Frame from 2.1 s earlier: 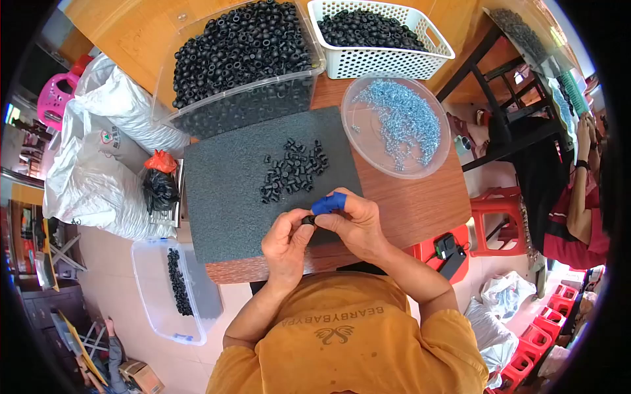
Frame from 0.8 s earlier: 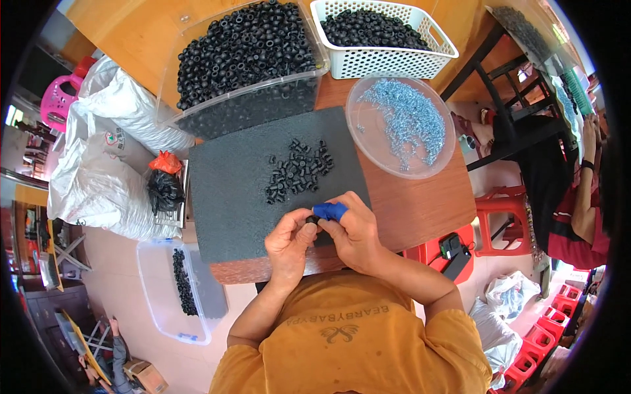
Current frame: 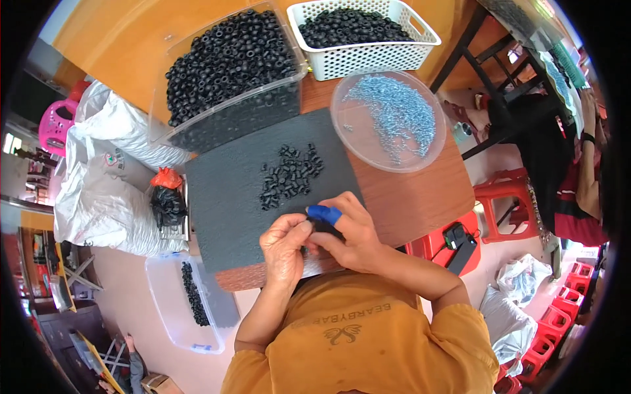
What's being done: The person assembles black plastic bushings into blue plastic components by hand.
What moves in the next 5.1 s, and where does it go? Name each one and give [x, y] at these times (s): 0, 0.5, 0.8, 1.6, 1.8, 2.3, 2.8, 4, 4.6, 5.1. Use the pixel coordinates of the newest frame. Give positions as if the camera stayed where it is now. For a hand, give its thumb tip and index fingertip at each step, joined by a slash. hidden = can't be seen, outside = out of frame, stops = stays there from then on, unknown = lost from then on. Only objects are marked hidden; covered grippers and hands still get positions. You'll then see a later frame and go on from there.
pile of small black bushings: [291, 175] [291, 175] [291, 175] [291, 175] [291, 175] [291, 175] [311, 164] [300, 174] [295, 182] [295, 182]
left hand: [305, 223]/[306, 220] [310, 222]/[312, 219] [306, 227]/[318, 229] [307, 224]/[323, 233] [262, 224]/[268, 217] [264, 185]/[259, 165] [316, 180]/[306, 145] [312, 216]/[304, 190] [188, 92]/[175, 81] [200, 70]/[184, 71]
right hand: [317, 232]/[315, 212] [320, 236]/[329, 229] [321, 234]/[327, 224] [321, 229]/[338, 225] [326, 99]/[354, 98] [350, 61]/[361, 56] [373, 146]/[375, 141] [361, 137]/[360, 136] [366, 103]/[368, 95] [245, 25]/[262, 23]

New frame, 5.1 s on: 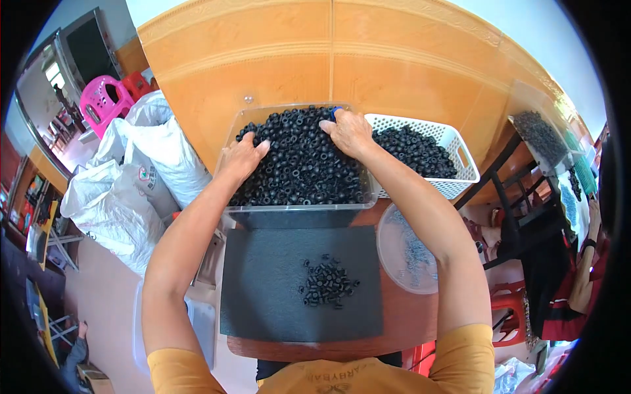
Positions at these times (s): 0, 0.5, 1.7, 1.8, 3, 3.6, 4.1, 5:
handful of round black caps: hidden hidden [297, 137] [297, 137] [291, 263] [299, 265] [304, 266] [293, 268]
left hand: [266, 146]/[249, 137] [285, 136]/[271, 138] [288, 110]/[293, 114] [288, 108]/[293, 112] [276, 258]/[280, 248] [290, 266]/[291, 255] [300, 269]/[299, 256] [251, 257]/[236, 240]
right hand: [322, 122]/[336, 124] [291, 138]/[306, 140] [302, 113]/[307, 125] [302, 112]/[307, 124] [289, 257]/[293, 253] [300, 255]/[304, 253] [306, 251]/[308, 255] [312, 251]/[311, 246]

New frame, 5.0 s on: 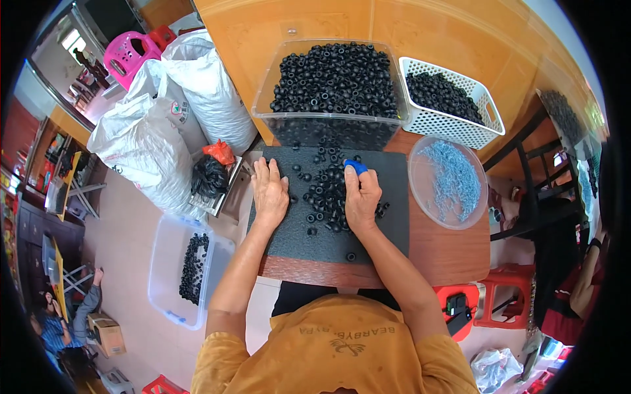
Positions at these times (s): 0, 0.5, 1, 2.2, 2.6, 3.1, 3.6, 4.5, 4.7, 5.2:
handful of round black caps: [325, 192] [328, 195] [330, 195] [340, 193] stops
left hand: [285, 178]/[272, 160] [317, 179]/[301, 159] [317, 180]/[308, 161] [306, 208]/[290, 180] [292, 158]/[296, 146] [314, 162]/[318, 151] [322, 166]/[330, 145] [326, 159]/[333, 151] [310, 180]/[312, 168] [313, 237]/[316, 227]
right hand: [347, 170]/[347, 166] [344, 172]/[345, 163] [345, 173]/[345, 169] [432, 213]/[431, 206] [426, 218]/[425, 210] [349, 162]/[346, 152] [351, 159]/[350, 154] [361, 170]/[361, 163] [379, 193]/[381, 187] [427, 226]/[430, 218]

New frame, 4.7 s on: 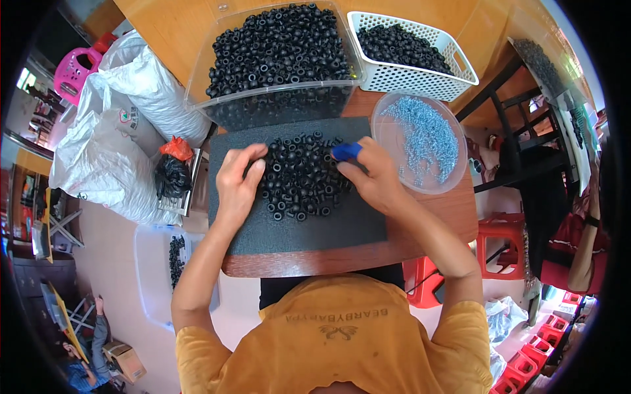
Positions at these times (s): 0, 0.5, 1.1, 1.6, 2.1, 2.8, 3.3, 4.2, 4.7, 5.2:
round black plastic cap: hidden hidden hidden [297, 234] [317, 235] [328, 222] [330, 233] [323, 245] [318, 253] [319, 251]
tiny bluish metal spring: hidden hidden hidden hidden hidden [342, 217] [334, 229] [325, 244] [320, 252] hidden
left hand: [262, 165]/[262, 151] [279, 226]/[280, 215] [273, 220]/[270, 216] [300, 239]/[293, 228] [319, 240]/[318, 224] [325, 226]/[325, 212] [329, 237]/[321, 220] [323, 247]/[320, 234] [312, 255]/[315, 243] [313, 253]/[316, 241]
right hand: [342, 166]/[344, 159] [404, 196]/[407, 187] [401, 167]/[403, 166] [401, 163]/[400, 161] [388, 163]/[390, 162] [351, 220]/[354, 210] [340, 234]/[342, 225] [344, 261]/[337, 247] [345, 219]/[348, 211] [343, 216]/[349, 216]

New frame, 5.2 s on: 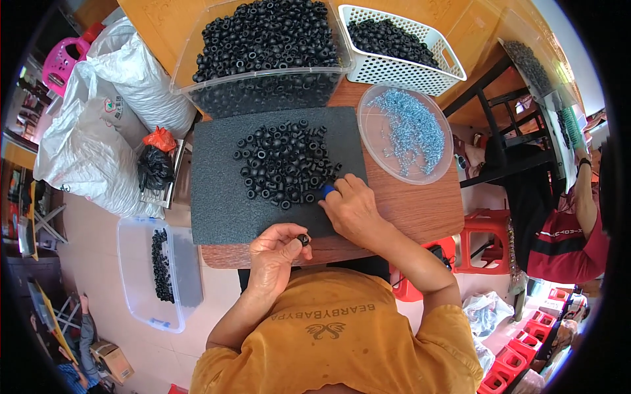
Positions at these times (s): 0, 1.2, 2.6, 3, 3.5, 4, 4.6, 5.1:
round black plastic cap: [304, 239] [304, 217] [333, 222] [333, 225] [334, 226] [331, 229] [335, 227] [335, 223]
left hand: [298, 241]/[300, 230] [304, 218]/[302, 208] [327, 227]/[329, 213] [333, 230]/[335, 218] [333, 231]/[334, 217] [331, 234]/[331, 221] [334, 230]/[338, 220] [331, 225]/[334, 221]
right hand: [327, 205]/[334, 205] [315, 231]/[322, 222] [352, 223]/[353, 217] [348, 225]/[348, 219] [346, 227]/[348, 220] [343, 228]/[345, 221] [345, 226]/[346, 218] [338, 237]/[343, 212]

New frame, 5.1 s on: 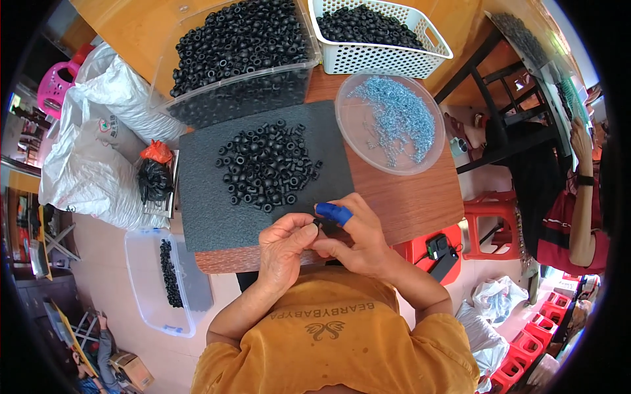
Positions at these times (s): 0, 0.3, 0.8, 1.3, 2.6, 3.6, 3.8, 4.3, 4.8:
round black plastic cap: hidden hidden hidden hidden hidden [281, 232] [293, 227] [308, 212] [308, 216]
tiny bluish metal spring: hidden hidden hidden hidden hidden hidden hidden [324, 191] [314, 213]
left hand: [313, 226]/[317, 222] [312, 226]/[315, 219] [312, 232]/[324, 230] [310, 230]/[324, 230] [238, 208]/[234, 206] [285, 235]/[280, 226] [295, 230]/[293, 219] [310, 217]/[305, 200] [309, 222]/[308, 205]
right hand: [322, 238]/[323, 213] [320, 237]/[327, 224] [323, 236]/[336, 234] [325, 236]/[338, 232] [371, 166]/[375, 162] [363, 128]/[365, 126] [362, 127]/[364, 124] [332, 195]/[337, 187] [320, 219]/[323, 209]

